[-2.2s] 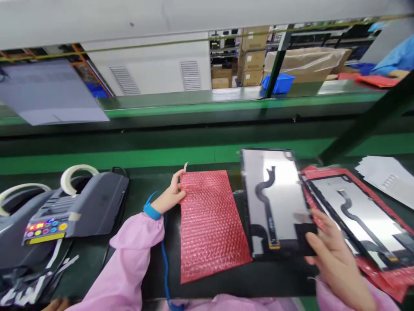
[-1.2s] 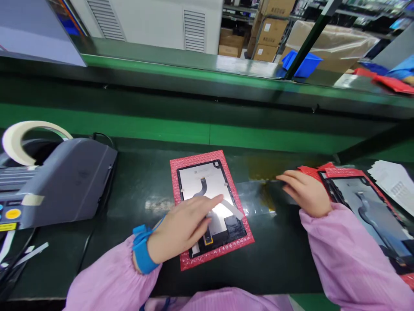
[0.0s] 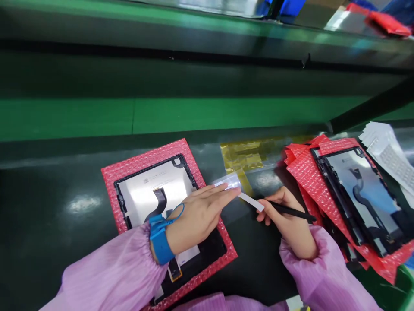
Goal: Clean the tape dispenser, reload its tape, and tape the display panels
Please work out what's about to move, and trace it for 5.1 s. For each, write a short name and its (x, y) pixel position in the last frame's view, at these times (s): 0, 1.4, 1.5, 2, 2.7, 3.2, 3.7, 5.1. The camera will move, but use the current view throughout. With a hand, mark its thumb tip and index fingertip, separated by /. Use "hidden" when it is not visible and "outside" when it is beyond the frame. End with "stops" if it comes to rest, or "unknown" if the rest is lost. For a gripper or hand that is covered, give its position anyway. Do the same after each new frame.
display panel with flex cable: (167, 216) (167, 216) (167, 216) (167, 216) (167, 216) (167, 216) (167, 216) (179, 221)
red bubble wrap bag: (165, 218) (165, 218) (165, 218) (165, 218) (165, 218) (165, 218) (165, 218) (181, 225)
black tweezers: (288, 210) outside outside outside outside outside hidden (173, 186)
white tape strip: (251, 201) outside outside outside outside outside outside hidden
left hand: (217, 208)/(240, 191) (151, 306)/(133, 293) (152, 302)/(135, 293) (153, 298)/(130, 289) (153, 297)/(127, 294) (155, 310)/(174, 306) outside/(155, 308) (165, 273)/(159, 247)
right hand: (255, 201)/(265, 205) (198, 293)/(211, 303) (196, 295)/(208, 308) (193, 297)/(200, 310) (192, 293)/(198, 306) (202, 281)/(209, 288) outside (163, 190)/(187, 172)

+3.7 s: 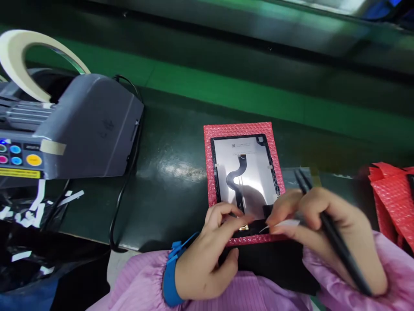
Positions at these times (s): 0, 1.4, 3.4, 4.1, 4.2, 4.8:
display panel with flex cable: (246, 181) (244, 182) hidden (202, 50) stops
red bubble wrap bag: (245, 181) (243, 187) (206, 44) stops
display panel with flex cable: outside outside outside outside outside (242, 168)
red bubble wrap bag: outside outside outside outside outside (232, 183)
black tweezers: (331, 232) (273, 145) outside outside outside (292, 184)
left hand: (226, 245)/(255, 220) (228, 215)/(231, 192) outside outside outside/(410, 226) (207, 194)/(208, 186)
right hand: (274, 217)/(313, 225) (254, 149)/(274, 142) outside outside outside (272, 174)/(283, 179)

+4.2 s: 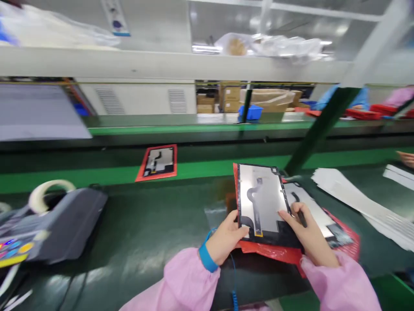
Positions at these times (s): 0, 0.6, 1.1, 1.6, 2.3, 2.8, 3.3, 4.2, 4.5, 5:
display panel with flex cable: (265, 204) (171, 218) (175, 221) stops
red bubble wrap bag: (265, 216) (174, 233) (178, 228) stops
black tweezers: (298, 216) (202, 216) (214, 217) (253, 222) (256, 222) (257, 223) (242, 233) (210, 255) (197, 254) (193, 256)
small yellow tape piece: hidden hidden hidden hidden hidden (236, 219) (221, 230) (187, 258) (173, 253) (173, 253)
left hand: (256, 229)/(250, 214) (148, 242)/(156, 243) (137, 258)/(138, 254) (179, 273)/(189, 246) (211, 240)/(219, 229) (211, 242)/(219, 229) (230, 234)/(230, 222) (159, 256)/(173, 247) (162, 266)/(173, 259) (163, 266)/(172, 259)
right hand: (280, 210)/(293, 215) (188, 214)/(201, 216) (203, 214)/(208, 216) (239, 217)/(248, 225) (242, 217)/(251, 224) (242, 217)/(251, 225) unknown

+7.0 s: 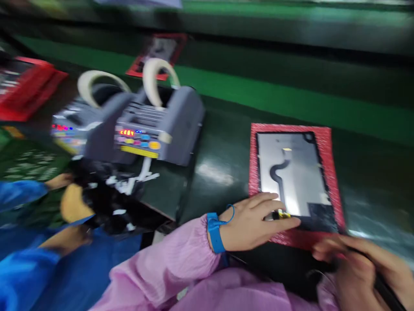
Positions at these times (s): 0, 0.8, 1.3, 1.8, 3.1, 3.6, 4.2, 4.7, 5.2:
display panel with flex cable: outside outside outside outside outside outside outside (301, 181) (285, 184)
red bubble wrap bag: outside outside outside outside outside outside outside (306, 202) (295, 192)
black tweezers: (338, 235) (349, 214) (310, 168) (294, 164) outside outside outside outside outside
white tape strip: (146, 168) (279, 204) (275, 171) (268, 170) hidden hidden hidden hidden hidden
left hand: (271, 229)/(296, 227) (270, 237)/(271, 221) (259, 203)/(270, 191) (262, 201)/(270, 183) unknown

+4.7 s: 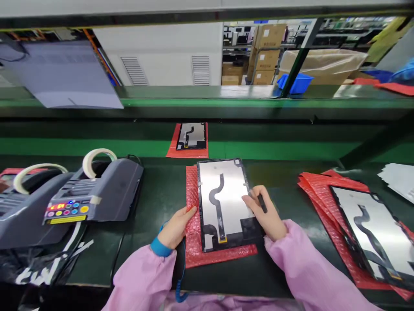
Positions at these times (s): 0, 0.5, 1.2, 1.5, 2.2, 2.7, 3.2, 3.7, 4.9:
display panel with flex cable: (226, 204) (215, 211) (212, 203) stops
red bubble wrap bag: (217, 218) (213, 213) (212, 207) stops
black tweezers: (262, 203) (292, 207) (300, 212) (302, 213) (302, 219) (245, 255) (236, 253) (237, 254) (239, 265)
small yellow tape piece: hidden hidden hidden hidden (271, 211) (217, 242) (212, 240) (213, 241) (212, 244)
left hand: (201, 205)/(204, 205) (195, 212)/(190, 198) (264, 219)/(271, 207) (265, 221)/(271, 207) (264, 214)/(269, 198) (197, 247)/(209, 238) (199, 250)/(206, 241) (200, 250)/(207, 243) (61, 250)/(74, 257)
right hand: (246, 197)/(256, 199) (280, 195)/(274, 198) (282, 204)/(289, 210) (283, 206)/(289, 210) (285, 214)/(291, 221) (229, 245)/(235, 255) (220, 244)/(224, 252) (219, 244)/(224, 252) (225, 256)/(222, 260)

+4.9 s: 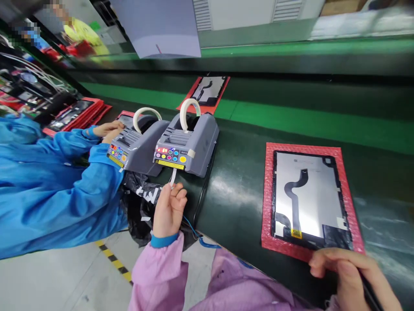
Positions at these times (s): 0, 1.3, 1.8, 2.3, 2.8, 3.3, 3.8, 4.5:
display panel with flex cable: (309, 199) (309, 199) (303, 195) (314, 138) (385, 76) stops
red bubble wrap bag: (307, 201) (307, 201) (300, 198) (312, 144) (372, 82) stops
display panel with flex cable: outside outside outside outside outside outside outside (276, 174)
stack of red bubble wrap bags: outside outside outside outside outside outside outside (263, 162)
black tweezers: (369, 289) (316, 182) (346, 163) (372, 110) outside outside hidden outside
white tape strip: (173, 177) (290, 186) hidden hidden hidden hidden hidden hidden
small yellow tape piece: (296, 233) (296, 233) (296, 233) (308, 174) hidden hidden hidden hidden
left hand: (163, 180)/(170, 188) (281, 216)/(292, 210) (287, 229)/(294, 212) (274, 210)/(281, 193) (278, 206)/(283, 194) outside unknown
right hand: (335, 262)/(323, 261) (289, 180)/(306, 181) (323, 158)/(348, 162) (341, 108)/(372, 106) outside unknown

